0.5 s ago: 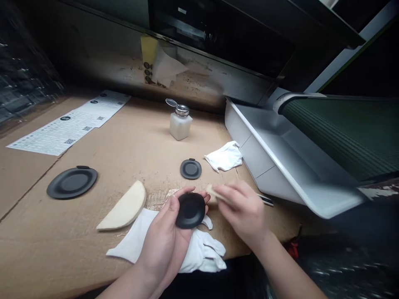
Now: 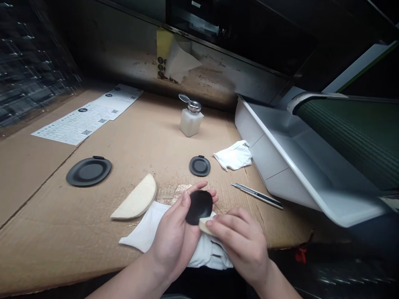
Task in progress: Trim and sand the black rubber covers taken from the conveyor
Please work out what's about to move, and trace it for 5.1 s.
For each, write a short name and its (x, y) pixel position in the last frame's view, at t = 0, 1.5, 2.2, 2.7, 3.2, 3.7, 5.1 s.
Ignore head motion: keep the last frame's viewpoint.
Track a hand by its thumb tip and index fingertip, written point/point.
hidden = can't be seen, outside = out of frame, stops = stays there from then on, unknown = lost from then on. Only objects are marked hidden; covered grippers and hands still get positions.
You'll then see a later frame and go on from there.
small black rubber cover: (199, 207) (193, 215) (201, 210) (201, 210) (203, 209) (201, 208) (189, 203)
cream sanding pad: (206, 225) (190, 184) (206, 222) (240, 189) (211, 212) (214, 200) (241, 211)
silver utility knife: (257, 195) (257, 195) (257, 195) (257, 195) (257, 195) (257, 195) (197, 202)
left hand: (188, 190)/(203, 184) (188, 190)/(206, 187) (188, 190)/(208, 193) (186, 189)/(207, 188) (187, 191)/(210, 191) (187, 189)/(206, 189) (179, 191)/(188, 180)
right hand: (216, 226)/(206, 220) (200, 193)/(194, 183) (216, 229)/(207, 220) (242, 198)/(239, 188) (215, 225)/(208, 212) (215, 215)/(213, 201) (206, 212)/(199, 194)

